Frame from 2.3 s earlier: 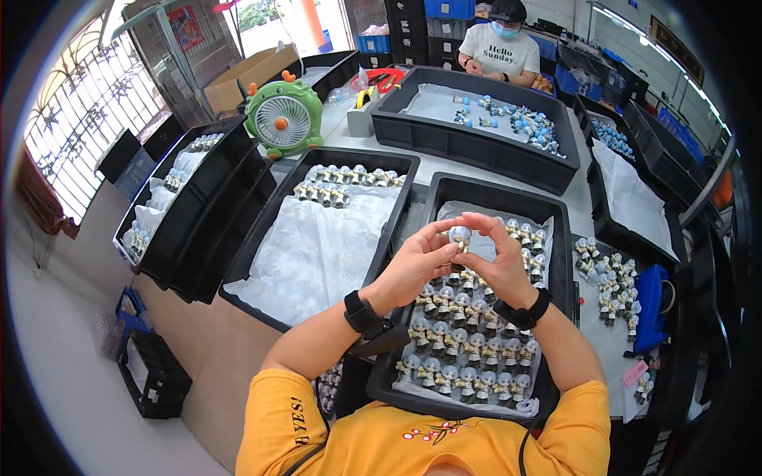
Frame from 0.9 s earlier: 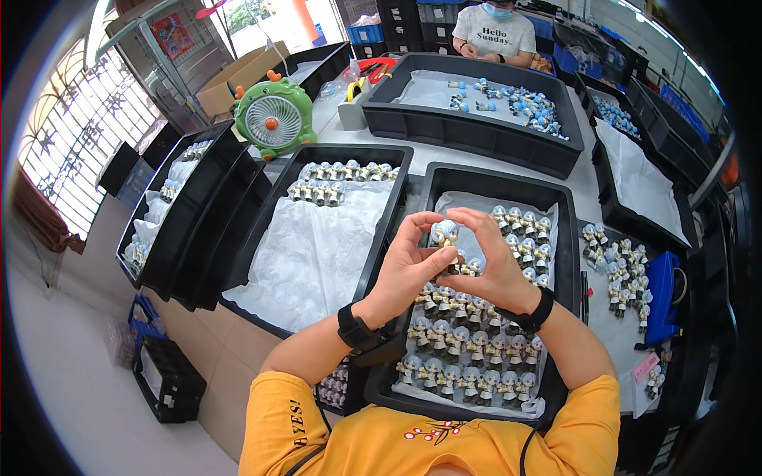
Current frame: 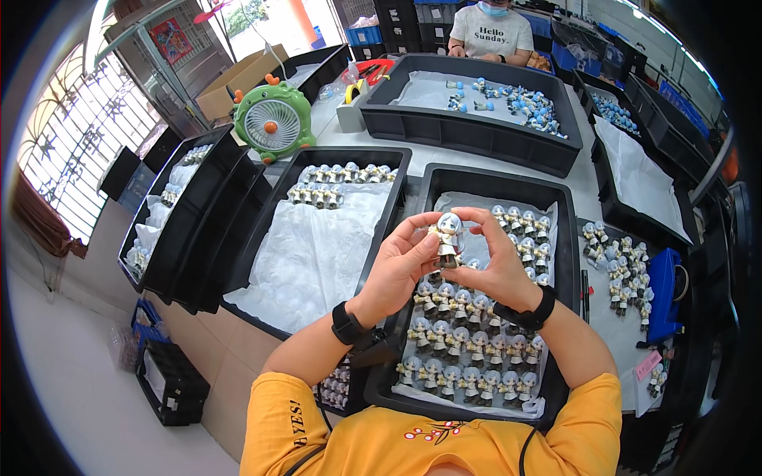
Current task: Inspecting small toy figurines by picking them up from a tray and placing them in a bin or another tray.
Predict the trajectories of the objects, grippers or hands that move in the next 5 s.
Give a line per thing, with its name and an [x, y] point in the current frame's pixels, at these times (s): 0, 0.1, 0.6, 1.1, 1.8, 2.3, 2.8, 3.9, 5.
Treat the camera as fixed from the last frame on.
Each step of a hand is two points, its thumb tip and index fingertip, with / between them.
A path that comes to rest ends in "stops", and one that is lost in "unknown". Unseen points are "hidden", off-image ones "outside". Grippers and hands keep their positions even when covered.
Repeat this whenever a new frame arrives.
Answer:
white figurine with pale blue hair: [448, 239] [447, 238] [438, 248] [439, 246] [396, 174] hidden hidden [345, 198] [345, 198]
white figurine with pale blue hair: [512, 245] [512, 245] [512, 245] [512, 245] hidden hidden hidden [452, 246] [439, 246]
left hand: [434, 236]/[442, 216] [432, 236]/[441, 217] [428, 232]/[454, 227] [421, 224]/[458, 223] [394, 176]/[393, 162] [352, 195]/[344, 182] [352, 200]/[345, 186] [442, 235]/[454, 213] [454, 253]/[441, 210]
right hand: [448, 275]/[456, 214] [449, 273]/[456, 214] [447, 273]/[449, 220] [443, 277]/[454, 214] [461, 252]/[479, 188] [469, 227]/[486, 178] [494, 203]/[506, 175] [451, 275]/[458, 218] [447, 274]/[447, 223]

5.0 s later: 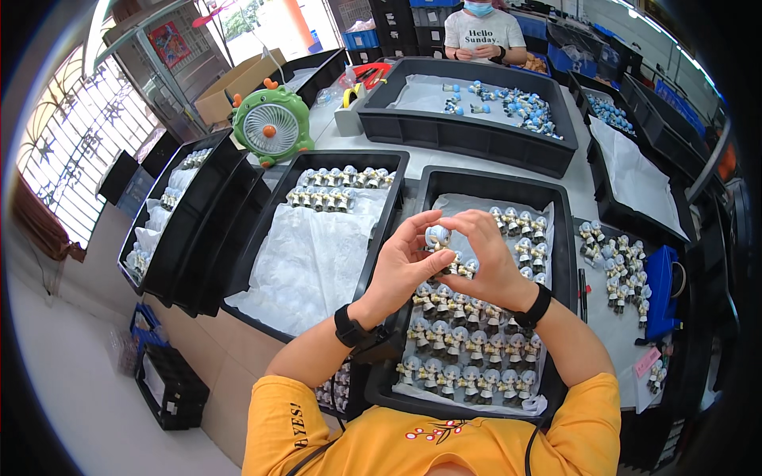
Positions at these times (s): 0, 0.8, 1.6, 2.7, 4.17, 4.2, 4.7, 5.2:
white figurine with pale blue hair: [437, 246] [443, 244] [440, 247] [444, 243] [360, 202] stops
left hand: [452, 253]/[438, 211] [421, 232]/[436, 221] [426, 236]/[451, 225] [433, 239]/[448, 222] [355, 190]/[351, 175] [354, 189]/[351, 175] [364, 195]/[366, 184] [363, 197]/[363, 190]
right hand: [445, 274]/[445, 224] [445, 277]/[455, 217] [440, 279]/[450, 217] [447, 277]/[450, 215] [496, 196]/[501, 180] [498, 196]/[504, 181] [498, 204]/[500, 194] [496, 205]/[497, 196]

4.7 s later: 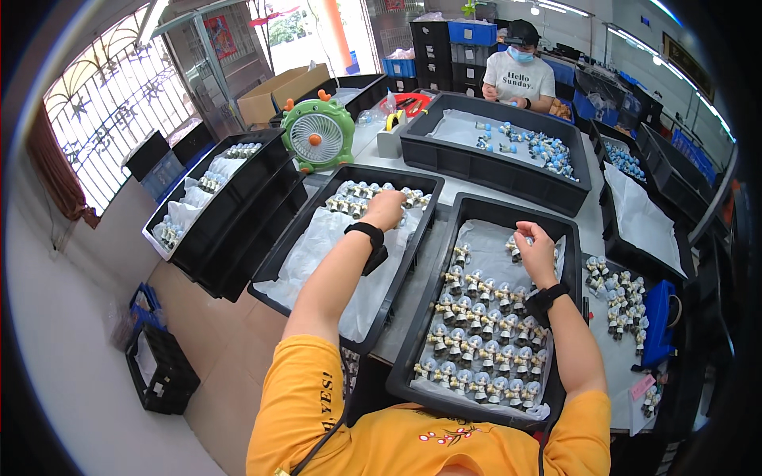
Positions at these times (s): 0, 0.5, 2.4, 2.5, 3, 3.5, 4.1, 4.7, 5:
white figurine with pale blue hair: [513, 249] [513, 249] [513, 249] [513, 249] [513, 249] [513, 249] [513, 246] [480, 247] [479, 249]
left hand: [399, 213]/[402, 204] [397, 215]/[398, 208] [404, 207]/[407, 205] [405, 206]/[408, 203] [402, 206]/[404, 198] [448, 222]/[455, 213] [490, 285]/[497, 279] [483, 274]/[478, 228] [481, 273]/[475, 238]
right hand: [517, 234]/[520, 226] [516, 234]/[517, 227] [514, 236]/[513, 232] [514, 237]/[513, 232] [514, 235]/[513, 231] [521, 241]/[523, 231] [521, 259]/[514, 232] [478, 275]/[490, 235] [477, 277]/[486, 238]

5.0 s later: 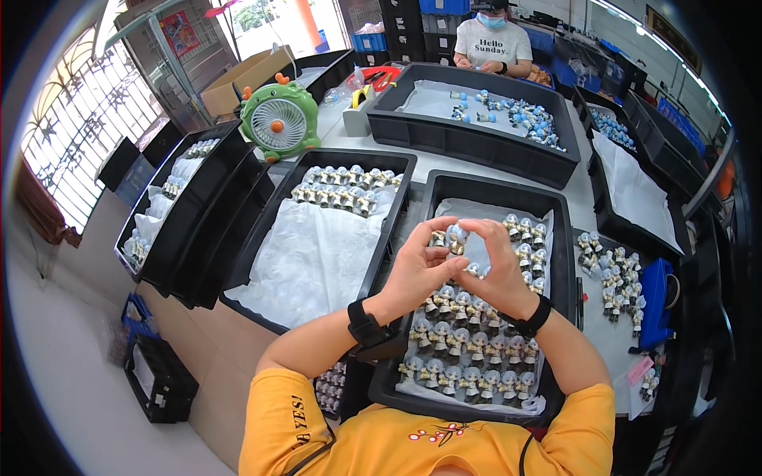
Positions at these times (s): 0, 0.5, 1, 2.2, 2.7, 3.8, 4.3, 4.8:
white figurine with pale blue hair: [457, 239] [458, 241] [461, 248] hidden [388, 198] [383, 203] stops
left hand: [462, 262]/[453, 222] [448, 244]/[455, 217] [442, 238]/[462, 228] [391, 200]/[382, 191] [391, 203]/[385, 184] [289, 314]/[283, 299] [254, 294]/[255, 286] [265, 308]/[263, 303]
right hand: [458, 267]/[465, 223] [453, 274]/[467, 223] [448, 281]/[469, 220] [481, 233]/[493, 198] [488, 226]/[497, 195] [486, 232]/[485, 224] [483, 234]/[481, 226] [392, 299]/[389, 286]

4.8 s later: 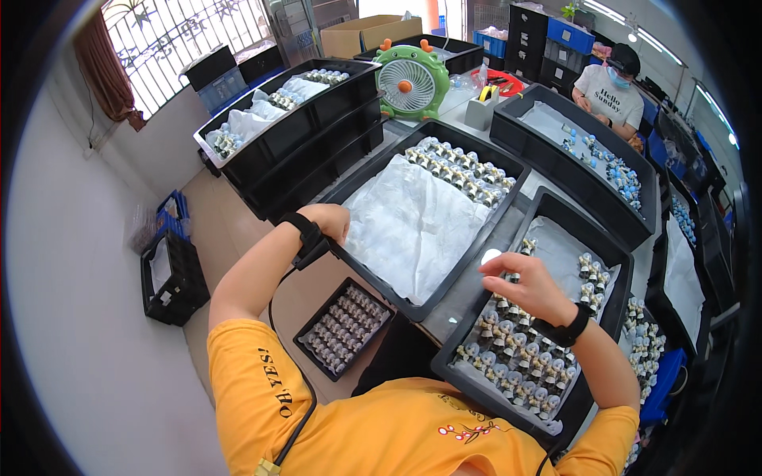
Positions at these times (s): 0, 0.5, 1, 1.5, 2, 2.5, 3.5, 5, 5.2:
white figurine with pale blue hair: [587, 267] [587, 267] [587, 267] [587, 267] [587, 267] [587, 267] [587, 267] [569, 218] [559, 230]
white liner sheet: [411, 226] [400, 226] [391, 208] [389, 221] [403, 233] [403, 235] [394, 215] stops
left hand: [339, 247]/[338, 241] [339, 225]/[335, 225] [347, 195]/[343, 177] [326, 236]/[332, 212] [428, 215]/[430, 189] [413, 231]/[419, 201] [394, 219]/[391, 192] [489, 207]/[494, 176] [542, 249]/[546, 202]
right hand: [487, 282]/[485, 269] [415, 295]/[418, 289] [429, 245]/[431, 242] [408, 300]/[413, 295] [435, 234]/[436, 203] [455, 258]/[449, 234] [591, 264]/[599, 248] [555, 240]/[572, 203] [543, 254]/[566, 208]

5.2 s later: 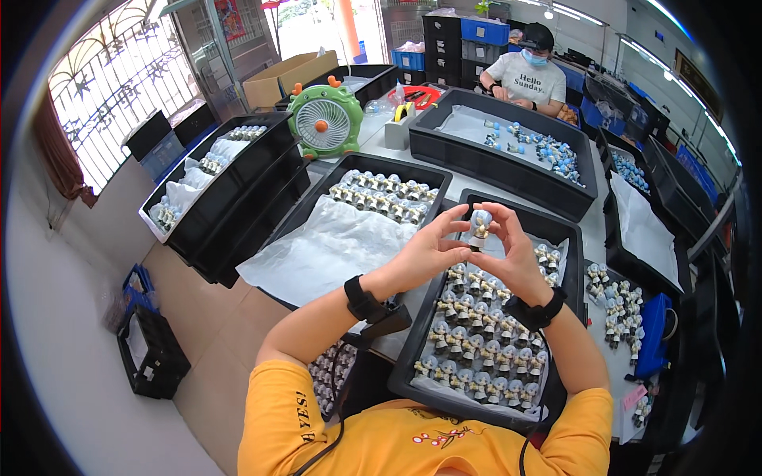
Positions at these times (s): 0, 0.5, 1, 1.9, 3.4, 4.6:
white figurine with pale blue hair: [480, 228] [478, 239] [475, 242] [479, 242] [474, 244] hidden
left hand: [468, 252]/[464, 205] [480, 259]/[475, 220] [474, 264]/[471, 231] [463, 252]/[466, 233] [466, 247]/[483, 244] [314, 218]/[314, 219]
right hand: [470, 256]/[484, 205] [468, 268]/[483, 224] [467, 277]/[480, 231] [471, 276]/[484, 230] [465, 290]/[483, 237] [534, 224]/[541, 211]

